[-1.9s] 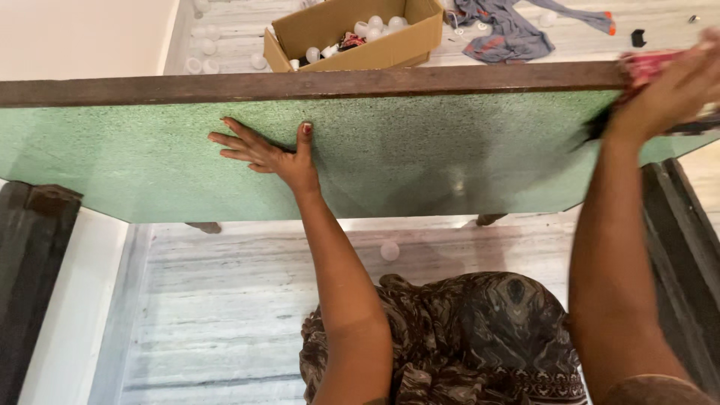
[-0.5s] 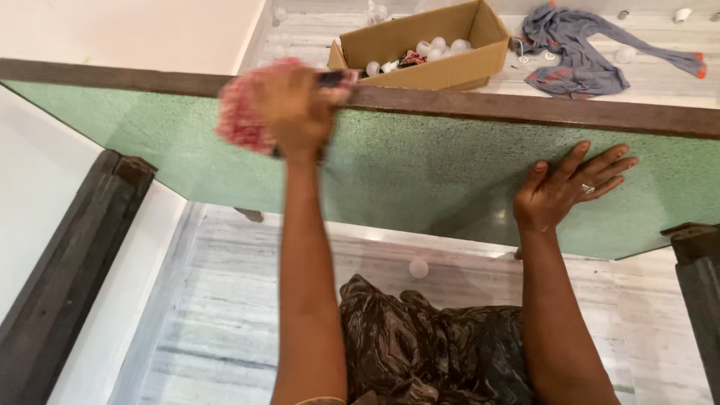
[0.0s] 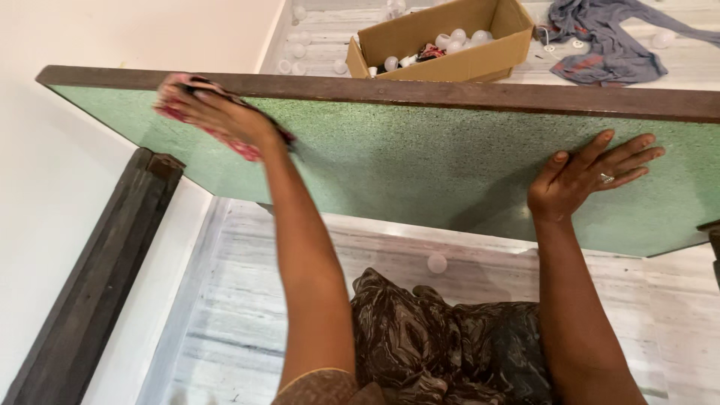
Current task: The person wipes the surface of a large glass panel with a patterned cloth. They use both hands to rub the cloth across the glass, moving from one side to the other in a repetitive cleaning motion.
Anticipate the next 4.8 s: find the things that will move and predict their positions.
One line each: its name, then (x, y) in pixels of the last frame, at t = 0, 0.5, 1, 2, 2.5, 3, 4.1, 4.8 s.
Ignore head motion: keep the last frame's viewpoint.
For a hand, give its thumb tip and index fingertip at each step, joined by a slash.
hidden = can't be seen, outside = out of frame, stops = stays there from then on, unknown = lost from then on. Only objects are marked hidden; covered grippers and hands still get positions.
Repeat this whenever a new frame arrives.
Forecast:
red patterned cloth with black edge: (219, 115) (434, 152) (325, 158) (314, 146) (334, 180) (423, 140) (292, 177) (375, 121)
left hand: (207, 87)/(170, 87) (484, 167)/(491, 145) (312, 141)/(280, 147) (320, 132)/(297, 122) (307, 167)/(298, 162) (464, 152)/(467, 129) (249, 172)/(256, 157) (394, 116)/(361, 95)
right hand: (571, 157)/(607, 138) (549, 151)/(588, 129) (552, 155)/(591, 134) (550, 154)/(588, 135) (557, 158)/(592, 140) (554, 154)/(592, 134) (566, 160)/(606, 140) (566, 158)/(602, 141)

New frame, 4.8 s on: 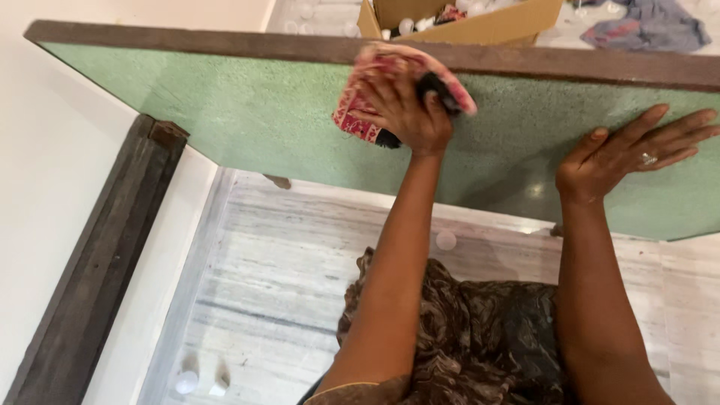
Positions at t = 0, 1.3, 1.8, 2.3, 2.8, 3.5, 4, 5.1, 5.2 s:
red patterned cloth with black edge: (399, 96) (347, 169) (526, 141) (518, 131) (491, 123) (495, 110) (517, 104) (501, 111) (527, 114)
left hand: (420, 89)/(385, 66) (313, 162)/(318, 151) (539, 162)/(552, 127) (518, 157)/(530, 138) (499, 146)/(509, 114) (487, 134)/(495, 102) (515, 137)/(494, 92) (506, 141)/(496, 101) (518, 148)/(525, 109)
right hand: (606, 135)/(651, 116) (602, 136)/(652, 114) (547, 159)/(573, 141) (534, 150)/(547, 122) (506, 148)/(516, 121) (505, 142)/(514, 110) (515, 137)/(552, 94) (493, 143)/(539, 107) (519, 144)/(566, 105)

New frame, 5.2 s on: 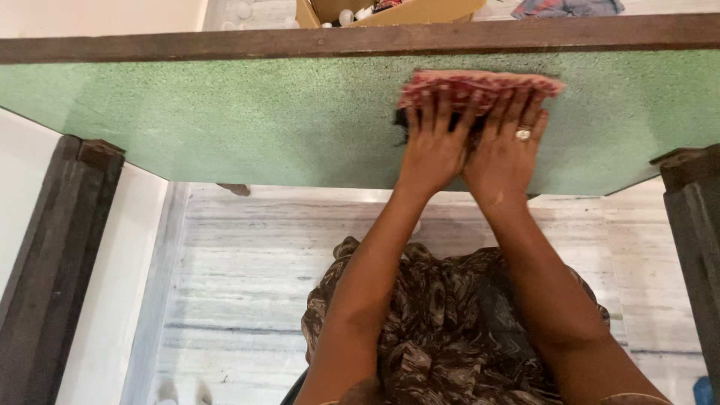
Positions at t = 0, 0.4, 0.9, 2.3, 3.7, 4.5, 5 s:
red patterned cloth with black edge: (475, 100) (481, 93) (471, 93) (471, 109) (459, 100) (509, 109) (501, 99)
left hand: (471, 134)/(472, 95) (467, 134)/(465, 93) (445, 120)/(456, 90) (456, 135)/(449, 92) (434, 113)/(420, 78) (465, 123)/(446, 86) (439, 118)/(411, 79)
right hand: (471, 130)/(510, 89) (477, 129)/(517, 87) (455, 137)/(498, 93) (472, 124)/(507, 88) (460, 121)/(485, 86) (469, 118)/(478, 88) (465, 109)/(471, 80)

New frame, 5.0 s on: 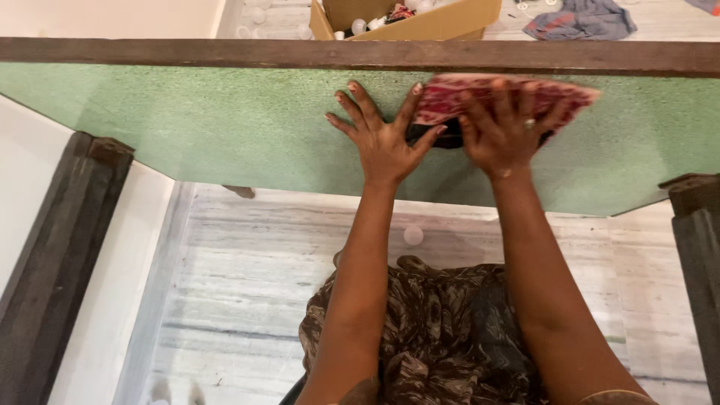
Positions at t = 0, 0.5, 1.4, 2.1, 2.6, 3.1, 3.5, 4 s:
red patterned cloth with black edge: (501, 108) (592, 94) (657, 124) (641, 93) (591, 90) (538, 87) (495, 84) (460, 107)
left hand: (440, 127)/(412, 89) (432, 123)/(418, 86) (429, 120)/(411, 90) (427, 121)/(411, 89) (428, 119)/(412, 89) (422, 119)/(407, 88) (362, 114)/(318, 94) (362, 113)/(318, 91)
right hand: (465, 118)/(471, 89) (560, 108)/(610, 84) (667, 106)/outside (608, 94)/(672, 71) unknown

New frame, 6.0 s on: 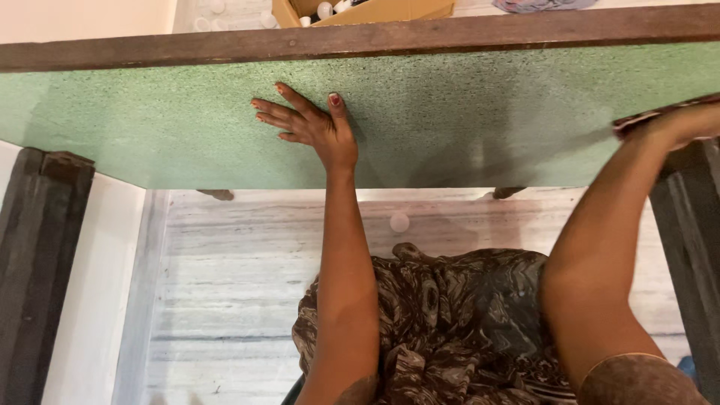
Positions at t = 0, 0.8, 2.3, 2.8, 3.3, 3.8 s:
red patterned cloth with black edge: (673, 116) (650, 102) (603, 118) (553, 156) (599, 166) (537, 182)
right hand: outside (660, 89)/(711, 100) (591, 101)/(642, 104) (597, 139)/(613, 146) (648, 163)/(637, 141) (585, 168)/(565, 151)

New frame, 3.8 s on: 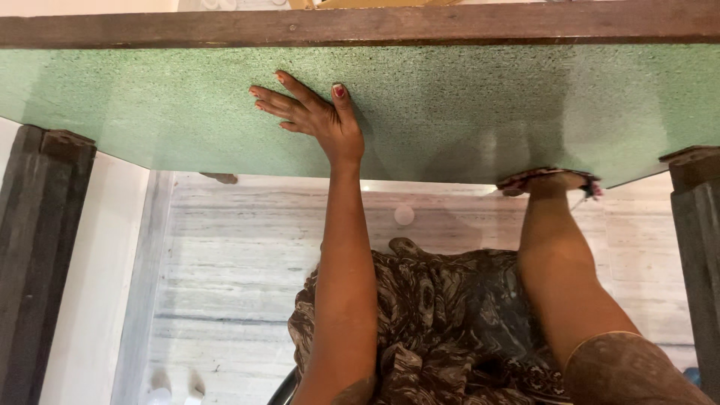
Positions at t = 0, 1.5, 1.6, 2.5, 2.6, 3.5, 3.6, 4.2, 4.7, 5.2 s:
red patterned cloth with black edge: (549, 181) (549, 143) (580, 110) (426, 171) (419, 159) (371, 106) (376, 147) (419, 95) (530, 56) (306, 75)
left hand: (335, 92)/(278, 78) (338, 91)/(281, 78) (339, 92)/(282, 77) (323, 104)/(279, 76) (315, 106)/(273, 74) (222, 111)/(195, 98) (225, 107)/(191, 99) (221, 119)/(195, 103) (210, 128)/(196, 108) (170, 142)/(179, 106)
right hand: (601, 170)/(581, 151) (596, 142)/(606, 124) (591, 114)/(634, 109) (405, 188)/(395, 170) (393, 176)/(385, 160) (349, 124)/(330, 107) (364, 160)/(339, 153) (397, 123)/(380, 101) (470, 80)/(485, 43) (291, 111)/(260, 96)

